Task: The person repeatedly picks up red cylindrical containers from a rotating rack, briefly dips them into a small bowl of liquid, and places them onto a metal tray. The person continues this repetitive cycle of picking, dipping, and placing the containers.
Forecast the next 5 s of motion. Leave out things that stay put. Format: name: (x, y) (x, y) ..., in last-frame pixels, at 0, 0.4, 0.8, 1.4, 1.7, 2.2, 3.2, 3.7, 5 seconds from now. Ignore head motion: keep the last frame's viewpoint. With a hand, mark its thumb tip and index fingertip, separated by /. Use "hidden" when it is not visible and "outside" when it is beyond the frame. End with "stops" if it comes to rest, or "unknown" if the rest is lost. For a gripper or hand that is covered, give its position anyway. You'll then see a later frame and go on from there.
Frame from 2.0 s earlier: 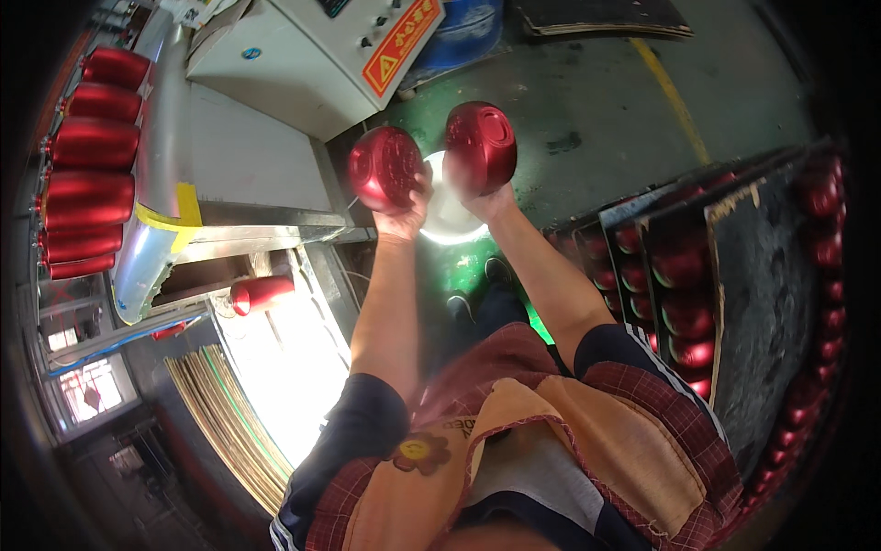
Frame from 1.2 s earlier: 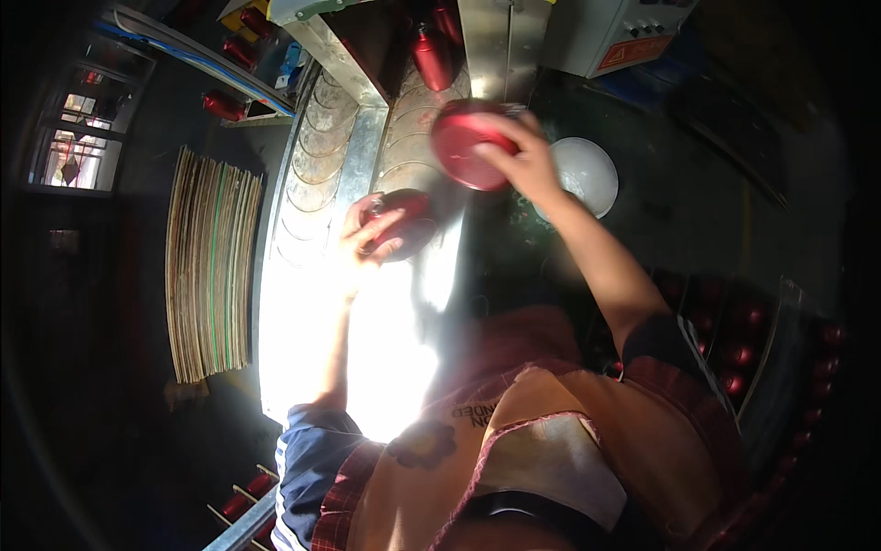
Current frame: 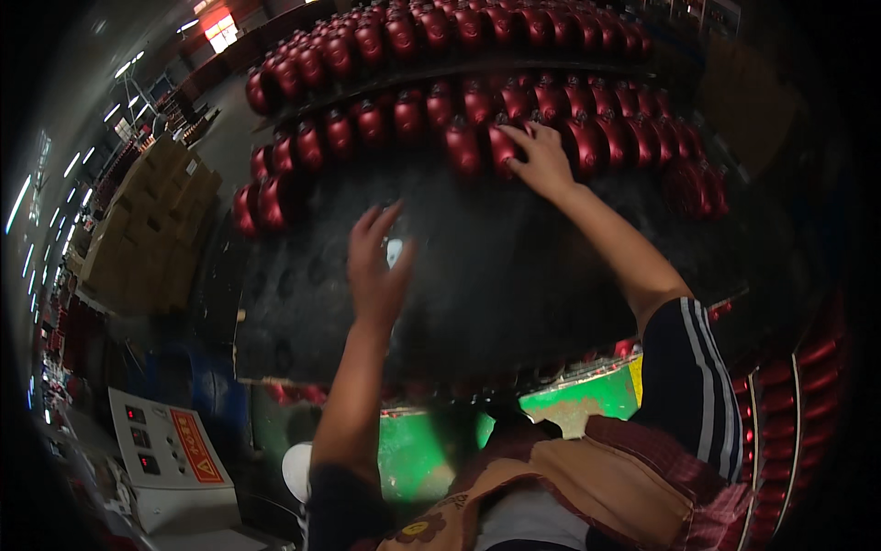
round flat red bottle: (464, 147) (437, 156) (269, 373) (243, 501) (251, 529) outside outside outside hidden
round flat red bottle: (507, 146) (494, 148) (385, 239) (242, 450) (249, 449) outside outside outside hidden
round flat red bottle: (545, 139) (545, 139) (545, 139) hidden hidden hidden hidden (465, 168) (222, 501)
round flat red bottle: (585, 143) (585, 143) (585, 143) hidden hidden hidden hidden (544, 155) (213, 462)
left hand: (406, 250)/(394, 216) (457, 173)/(450, 138) (245, 395)/(237, 372) (252, 507)/(247, 484) (263, 535)/(258, 516) outside (297, 496)/(287, 484) (481, 190)/(460, 157) (242, 498)/(241, 483)
right hand: (512, 159)/(506, 124) (482, 165)/(475, 128) (400, 215)/(386, 185) (243, 436)/(232, 453) (252, 443)/(241, 455) outside (411, 276)/(384, 244) (486, 176)/(478, 142) (220, 447)/(214, 464)

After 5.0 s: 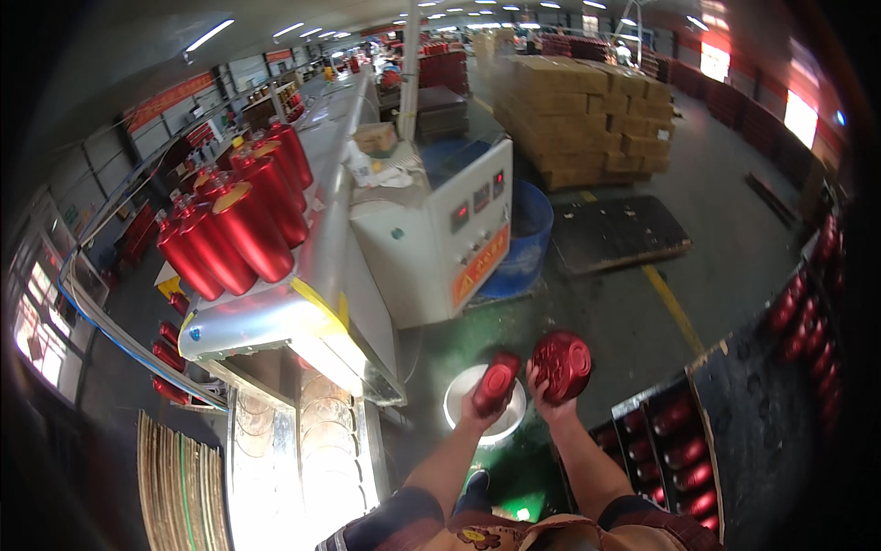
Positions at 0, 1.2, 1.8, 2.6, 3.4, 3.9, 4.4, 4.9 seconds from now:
round flat red bottle: (496, 384) (293, 534) (263, 532) hidden hidden hidden hidden hidden
round flat red bottle: (560, 365) (304, 461) (309, 440) hidden hidden hidden hidden hidden
left hand: (480, 380)/(500, 373) (339, 522)/(334, 507) (337, 516)/(331, 504) unknown
right hand: (577, 362)/(542, 354) (319, 473)/(298, 462) (327, 447)/(308, 434) outside unknown

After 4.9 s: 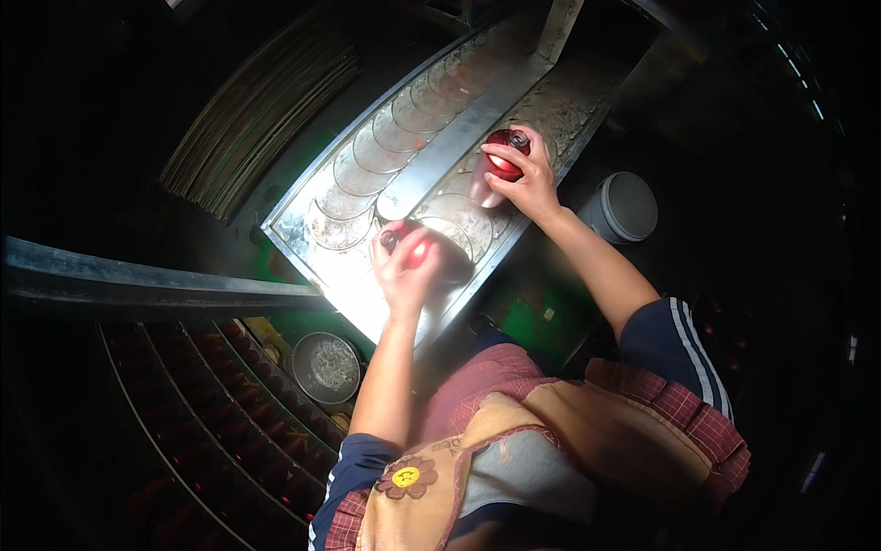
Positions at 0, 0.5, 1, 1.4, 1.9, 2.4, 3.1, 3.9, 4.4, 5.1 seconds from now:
tall red cylindrical bottle: (412, 251) (505, 201) (505, 201) (505, 201) (505, 201) (505, 201) hidden hidden hidden hidden
tall red cylindrical bottle: hidden hidden hidden hidden (250, 479) (343, 432) (603, 98) stops
tall red cylindrical bottle: hidden hidden outside (189, 550) (230, 401) (446, 278) (492, 249) stops
tall red cylindrical bottle: hidden hidden hidden hidden hidden hidden hidden outside (253, 443) (500, 169)
tall red cylindrical bottle: hidden hidden hidden hidden hidden hidden hidden outside (192, 441) (541, 134)
left hand: (427, 251)/(419, 236) (393, 305)/(383, 294) outside outside (274, 437)/(270, 425) (338, 362)/(321, 343) (261, 518)/(247, 517) outside (266, 419)/(265, 405) (509, 195)/(511, 173)
right hand: (494, 176)/(491, 149) (484, 193)/(471, 176) (195, 542)/(171, 547) (189, 533)/(166, 530) (232, 369)/(234, 393) (467, 240)/(464, 201) (354, 385)/(328, 379) (189, 533)/(162, 524) (227, 365)/(221, 382) (528, 148)/(526, 126)

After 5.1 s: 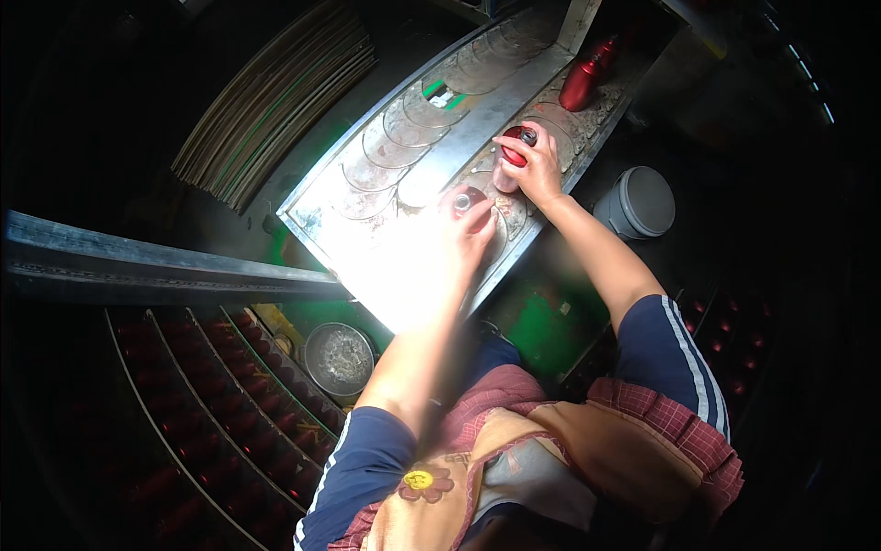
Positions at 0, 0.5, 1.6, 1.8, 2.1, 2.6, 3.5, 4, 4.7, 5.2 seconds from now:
tall red cylindrical bottle: (471, 209) (385, 326) (385, 326) (385, 326) (385, 326) (385, 326) hidden hidden hidden hidden
tall red cylindrical bottle: (513, 157) (421, 294) (421, 294) (421, 294) (421, 294) (421, 294) hidden hidden hidden hidden
tall red cylindrical bottle: hidden hidden (248, 446) (258, 433) (273, 470) (538, 164) (499, 238) stops
tall red cylindrical bottle: hidden hidden (224, 402) (231, 405) (330, 378) (547, 128) hidden hidden hidden hidden
tall red cylindrical bottle: hidden hidden hidden hidden hidden hidden hidden (150, 545) (240, 445) (280, 483)
tall red cylindrical bottle: hidden hidden hidden hidden hidden hidden hidden (134, 484) (199, 398) (314, 416)
left hand: (490, 221)/(490, 198) (264, 455)/(252, 449) (261, 424)/(266, 409) (274, 413)/(276, 400) (266, 437)/(277, 422) (522, 190)/(519, 167) (156, 532)/(144, 536) (152, 514)/(139, 515) (257, 433)/(263, 414) (272, 446)/(282, 428)
right hand: (505, 164)/(499, 141) (396, 338)/(376, 329) (222, 382)/(222, 392) (226, 384)/(219, 403) (316, 330)/(298, 335) (534, 141)/(530, 121) (148, 501)/(126, 505) (136, 482)/(119, 476) (208, 371)/(205, 394) (321, 336)/(309, 344)

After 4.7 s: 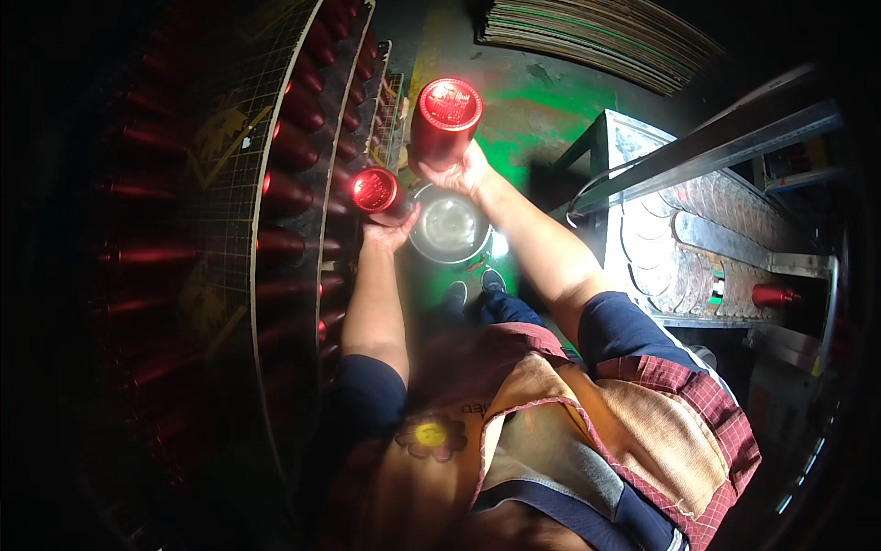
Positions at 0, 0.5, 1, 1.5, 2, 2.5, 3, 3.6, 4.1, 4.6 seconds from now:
tall red cylindrical bottle: (381, 196) (434, 274) (761, 308) stops
tall red cylindrical bottle: (445, 123) (607, 269) (759, 295) (765, 307) hidden hidden hidden hidden hidden hidden
tall red cylindrical bottle: hidden hidden hidden hidden hidden (175, 311) (309, 286) (350, 200) (428, 246) (653, 221)
tall red cylindrical bottle: hidden hidden hidden hidden hidden (113, 234) (357, 138) (465, 165) (741, 333) (771, 328)
left hand: (366, 198)/(393, 191) (401, 226)/(430, 224) (715, 300)/(727, 296) (619, 262)/(626, 252) (129, 222)/(107, 207) (138, 316)/(110, 311) (210, 268)/(215, 241) (373, 199)/(384, 190) (509, 226)/(529, 226) (731, 308)/(740, 305)
right hand: (451, 115)/(420, 124) (618, 222)/(599, 214) (733, 277)/(741, 270) (674, 301)/(681, 287) (153, 195)/(118, 184) (136, 236)/(114, 226) (398, 102)/(376, 111) (468, 137)/(443, 136) (734, 315)/(740, 305) (748, 313)/(758, 305)

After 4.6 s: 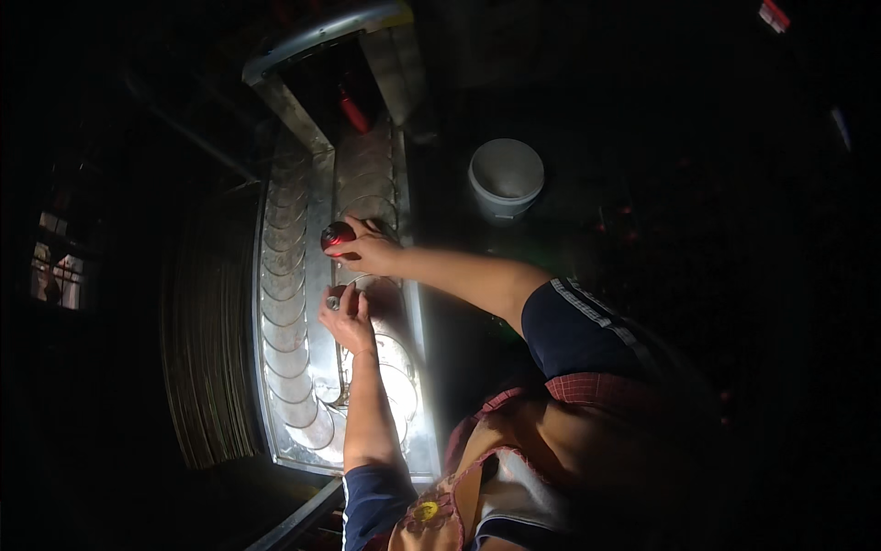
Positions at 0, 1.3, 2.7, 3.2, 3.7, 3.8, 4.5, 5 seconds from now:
tall red cylindrical bottle: (341, 300) (302, 165) (302, 165) (302, 165) (302, 165) (302, 165) hidden hidden
tall red cylindrical bottle: (339, 241) (726, 287) hidden hidden hidden hidden hidden hidden
round flat red bottle: hidden (803, 412) (505, 78) (468, 114) (361, 202) (364, 203) hidden hidden
round flat red bottle: hidden (762, 493) (562, 80) (548, 89) (350, 151) (344, 165) hidden hidden
round flat red bottle: hidden (758, 518) hidden hidden hidden hidden hidden (734, 532)
left hand: (358, 298)/(347, 288) (796, 422)/(809, 416) (488, 75)/(519, 72) (436, 109)/(454, 101) (369, 219)/(364, 195) (371, 223)/(372, 201) (543, 286)/(553, 283) (775, 479)/(787, 478)
right hand: (350, 267)/(332, 252) (758, 492)/(780, 485) (576, 81)/(552, 72) (558, 83)/(537, 81) (360, 165)/(344, 153) (350, 178)/(334, 170) (733, 398)/(744, 388) (729, 532)/(743, 530)

